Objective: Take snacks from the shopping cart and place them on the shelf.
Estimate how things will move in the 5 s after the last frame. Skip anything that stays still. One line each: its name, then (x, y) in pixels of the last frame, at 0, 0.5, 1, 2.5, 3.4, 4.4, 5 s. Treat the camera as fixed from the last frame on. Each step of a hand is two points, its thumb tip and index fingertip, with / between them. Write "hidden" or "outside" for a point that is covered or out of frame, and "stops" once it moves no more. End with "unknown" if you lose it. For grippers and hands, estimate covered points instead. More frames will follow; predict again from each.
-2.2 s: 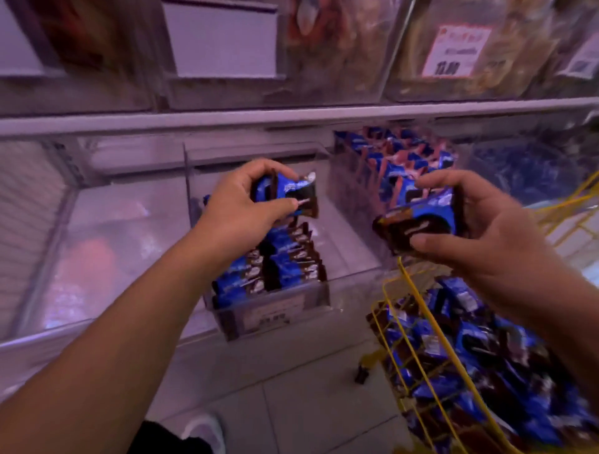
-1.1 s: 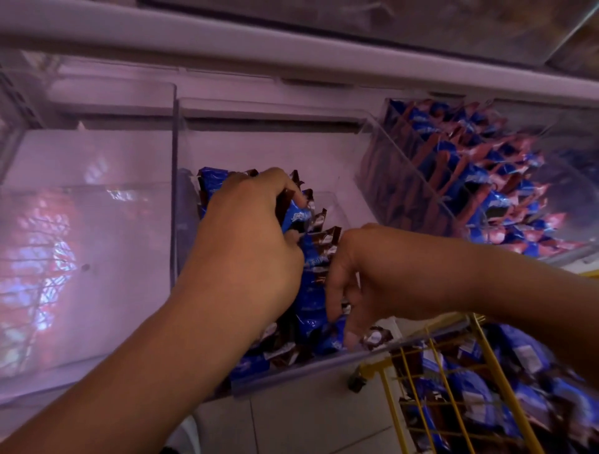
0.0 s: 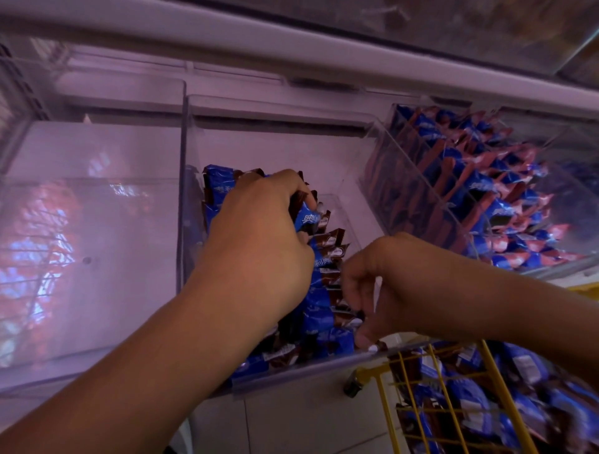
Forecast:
blue and brown cookie packet: (307, 216) (310, 217) (301, 204) (333, 185) (318, 184) stops
blue and brown cookie packet: (344, 341) (332, 347) (341, 325) stops
left hand: (307, 232)/(312, 201) (306, 231)/(312, 200) (297, 219)/(306, 190) (312, 268)/(295, 209) (526, 274)/(490, 272) (478, 441)/(480, 405) (559, 435)/(574, 397)
right hand: (349, 345)/(350, 317) (323, 346)/(322, 311) (309, 307)/(316, 247) (334, 206)/(335, 160) (565, 288)/(567, 281) outside/(512, 406) outside/(520, 409)

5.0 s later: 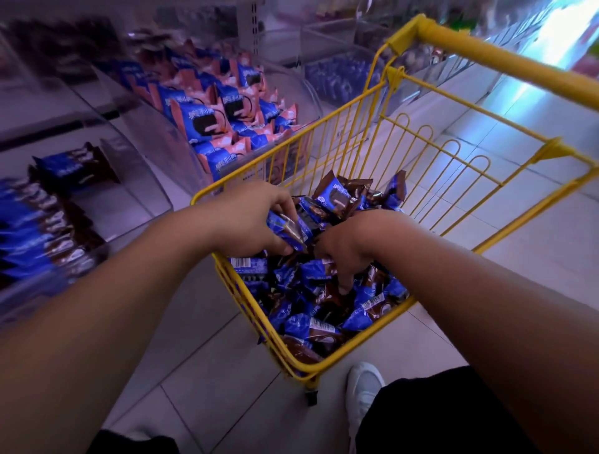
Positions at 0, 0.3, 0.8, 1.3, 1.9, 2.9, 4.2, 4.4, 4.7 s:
bunch of blue and brown cookie packets: (288, 230) (289, 209) (318, 132) (290, 162) (285, 161) (277, 183) outside (8, 167) (58, 185)
left hand: (294, 252)/(298, 221) (297, 234)/(291, 175) (294, 156)/(282, 183) (259, 133)/(278, 139) (274, 160)/(279, 164) (293, 226)/(294, 180) (25, 235)/outside outside (24, 264)/(11, 219)
right hand: (337, 286)/(320, 254) (346, 265)/(322, 235) (327, 152)/(323, 129) (302, 154)/(297, 127) (308, 185)/(303, 178) (314, 219)/(304, 176) (68, 214)/(26, 169) (56, 194)/(19, 154) (91, 209)/(70, 169)

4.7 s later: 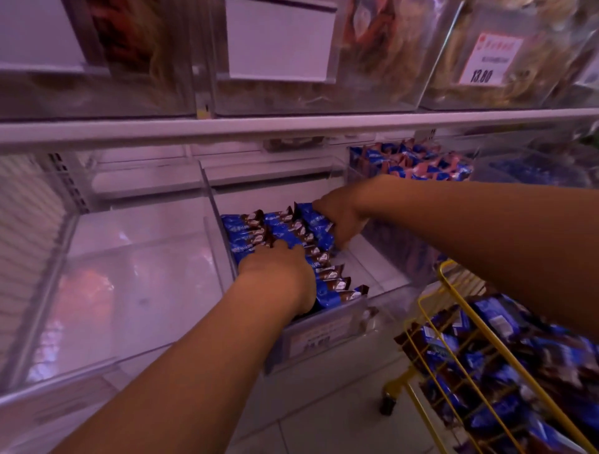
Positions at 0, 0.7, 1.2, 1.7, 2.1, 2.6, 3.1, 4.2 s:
left hand: (308, 282)/(296, 246) (304, 284)/(296, 246) (302, 286)/(295, 247) (299, 288)/(296, 251) (342, 237)/(325, 237) (568, 411)/(519, 354) (510, 408)/(500, 391) (541, 251)/(548, 245)
right hand: (336, 252)/(319, 217) (336, 245)/(322, 229) (346, 230)/(332, 217) (337, 251)/(332, 239) (382, 226)/(367, 217) outside/(529, 326) outside/(560, 391) outside/(583, 293)

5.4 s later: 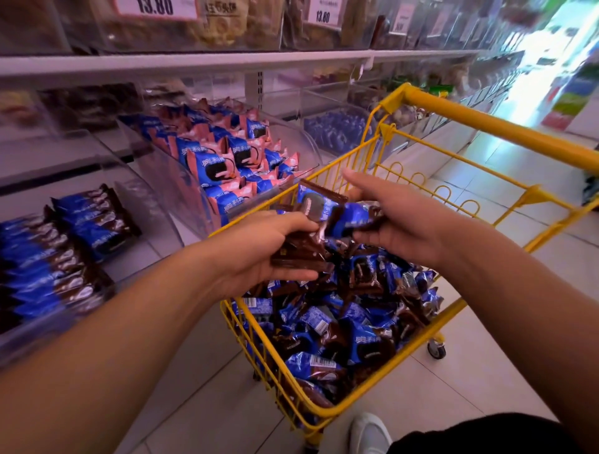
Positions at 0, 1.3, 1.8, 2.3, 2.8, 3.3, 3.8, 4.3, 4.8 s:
bunch of blue and brown cookie packets: (323, 223) (227, 201) (75, 196) (120, 240) (115, 253) (110, 243) stops
bunch of blue and brown cookie packets: hidden hidden hidden hidden hidden hidden hidden (289, 271) (286, 243)
left hand: (319, 227)/(318, 227) (216, 170)/(215, 155) outside (51, 294)/(53, 259) (51, 268)/(36, 273) (299, 281)/(286, 282) (326, 379)/(307, 349) (284, 290)/(272, 279) (281, 256)/(285, 234)
right hand: (336, 176)/(334, 200) (226, 227)/(221, 194) (57, 223)/(72, 188) (132, 261)/(90, 222) (131, 258)/(98, 228) (331, 357)/(321, 308) (369, 342)/(349, 325) (348, 329)/(329, 319) (334, 329)/(335, 318)

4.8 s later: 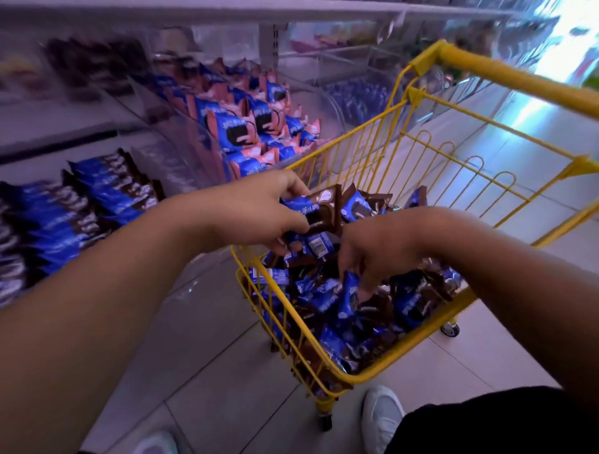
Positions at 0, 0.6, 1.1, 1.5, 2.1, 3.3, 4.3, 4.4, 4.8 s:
bunch of blue and brown cookie packets: (313, 210) (285, 185) (255, 170) (250, 173) (153, 134) (151, 237) (164, 253) stops
left hand: (307, 223)/(311, 201) (270, 128)/(285, 150) (231, 115)/(257, 145) (263, 193)/(255, 133) (59, 69)/(84, 100) (105, 262)/(102, 253) (335, 266)/(335, 198) (340, 258)/(344, 201) (341, 279)/(342, 252)
right hand: (360, 300)/(360, 289) (319, 187)/(295, 169) (292, 187)/(274, 147) (261, 203)/(236, 107) (167, 179)/(164, 115) (168, 248)/(148, 232) (393, 275)/(380, 229) (395, 277)/(388, 239) (391, 275)/(384, 257)

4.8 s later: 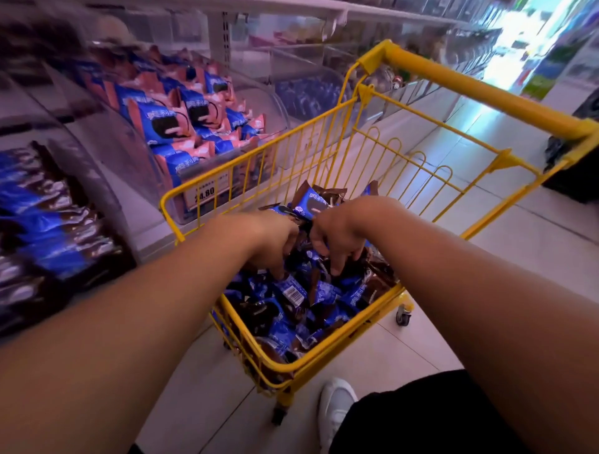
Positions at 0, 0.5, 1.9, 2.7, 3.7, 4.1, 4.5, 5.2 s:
bunch of blue and brown cookie packets: hidden (309, 234) (261, 185) (199, 134) (58, 122) (28, 162) outside outside
left hand: (283, 278)/(285, 250) (297, 236)/(320, 228) (260, 208)/(273, 179) (172, 163)/(156, 113) (11, 111)/(61, 89) outside/(8, 109) outside outside
right hand: (333, 271)/(328, 253) (370, 254)/(349, 245) (292, 303)/(281, 291) (249, 141)/(223, 106) (75, 142)/(41, 66) (14, 200)/(18, 109) outside outside

